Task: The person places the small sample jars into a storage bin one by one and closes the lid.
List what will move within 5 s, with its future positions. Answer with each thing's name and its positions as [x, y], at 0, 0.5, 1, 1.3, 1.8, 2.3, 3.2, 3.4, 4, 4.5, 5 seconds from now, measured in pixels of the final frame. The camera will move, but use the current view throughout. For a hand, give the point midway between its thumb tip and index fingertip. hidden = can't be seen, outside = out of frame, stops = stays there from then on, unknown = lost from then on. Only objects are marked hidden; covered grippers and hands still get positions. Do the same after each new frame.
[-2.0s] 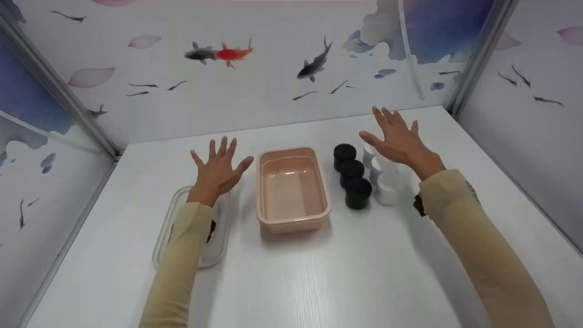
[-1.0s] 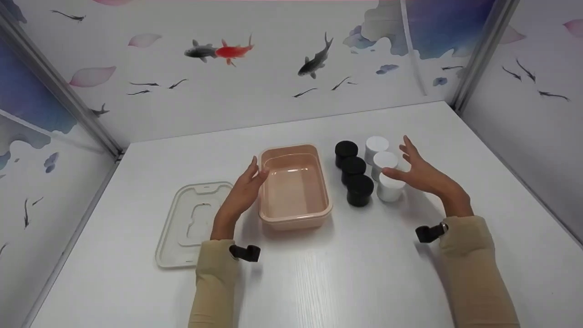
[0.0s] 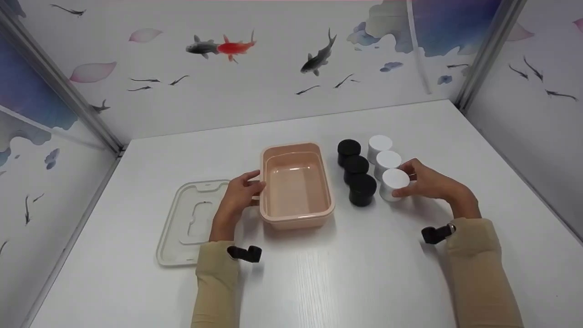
white sample jar: [394, 184] [392, 177] [385, 158] [375, 152] [356, 153] [323, 159] [289, 142] [285, 143] [280, 154] [279, 161] [278, 167]
right hand: [399, 183] [397, 175] [389, 155] [379, 149] [361, 148] [327, 159] [291, 141] [288, 142] [286, 154] [284, 159] [285, 165]

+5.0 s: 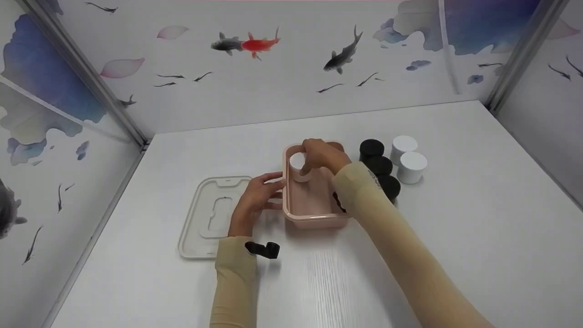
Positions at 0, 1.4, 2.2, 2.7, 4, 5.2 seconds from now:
white sample jar: [412, 167] [412, 167] [412, 167] [412, 167] [414, 169] [369, 156]
right hand: [305, 164] [329, 153] [386, 150] [410, 150] [416, 164] [373, 155]

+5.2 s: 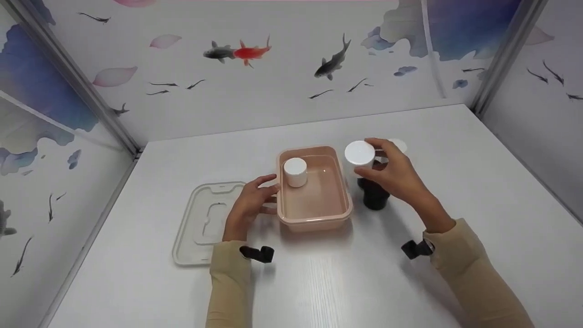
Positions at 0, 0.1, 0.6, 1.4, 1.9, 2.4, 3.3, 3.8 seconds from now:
white sample jar: [359, 157] [351, 157] [312, 175] [298, 180] [295, 184] [298, 189] stops
right hand: [364, 157] [357, 158] [315, 175] [302, 181] [302, 185] [304, 190] [305, 181] [315, 169]

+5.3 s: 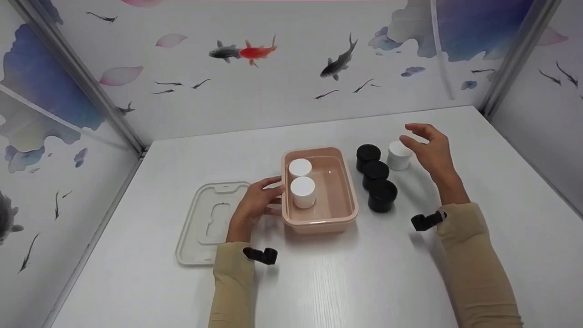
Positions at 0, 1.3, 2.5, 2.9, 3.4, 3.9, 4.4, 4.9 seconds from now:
white sample jar: [399, 155] [400, 154] [401, 142] [396, 134] [377, 141] [353, 155] [331, 171] [312, 192]
right hand: [405, 132] [407, 150] [407, 138] [402, 130] [381, 137] [358, 155] [336, 170] [313, 193]

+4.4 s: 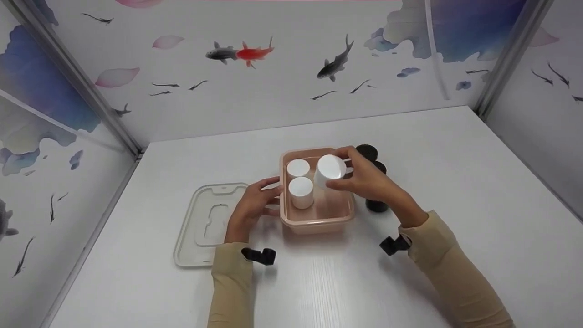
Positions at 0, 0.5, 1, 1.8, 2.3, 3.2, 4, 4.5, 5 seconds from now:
white sample jar: [329, 171] [310, 192] [305, 205] stops
black sample jar: [377, 204] [377, 204] [377, 204] [377, 204] [377, 204] [377, 204] [377, 204] [381, 195] [379, 192]
right hand: [333, 170] [312, 193] [306, 207] [305, 211] [315, 196] [368, 172] [383, 182] [381, 190] [381, 187]

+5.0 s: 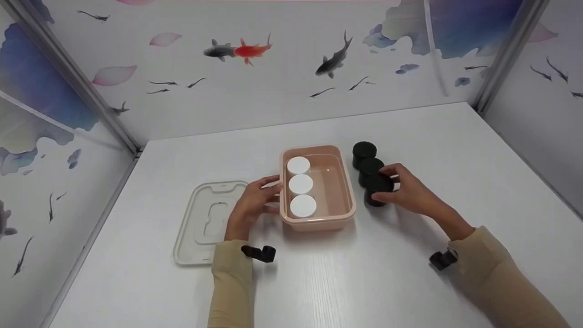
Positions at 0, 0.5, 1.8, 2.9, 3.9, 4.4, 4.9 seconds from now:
black sample jar: [378, 190] [373, 185] [335, 152] [323, 161] [325, 170] stops
right hand: [379, 184] [374, 178] [337, 147] [323, 161] [324, 160] [331, 159] [348, 163]

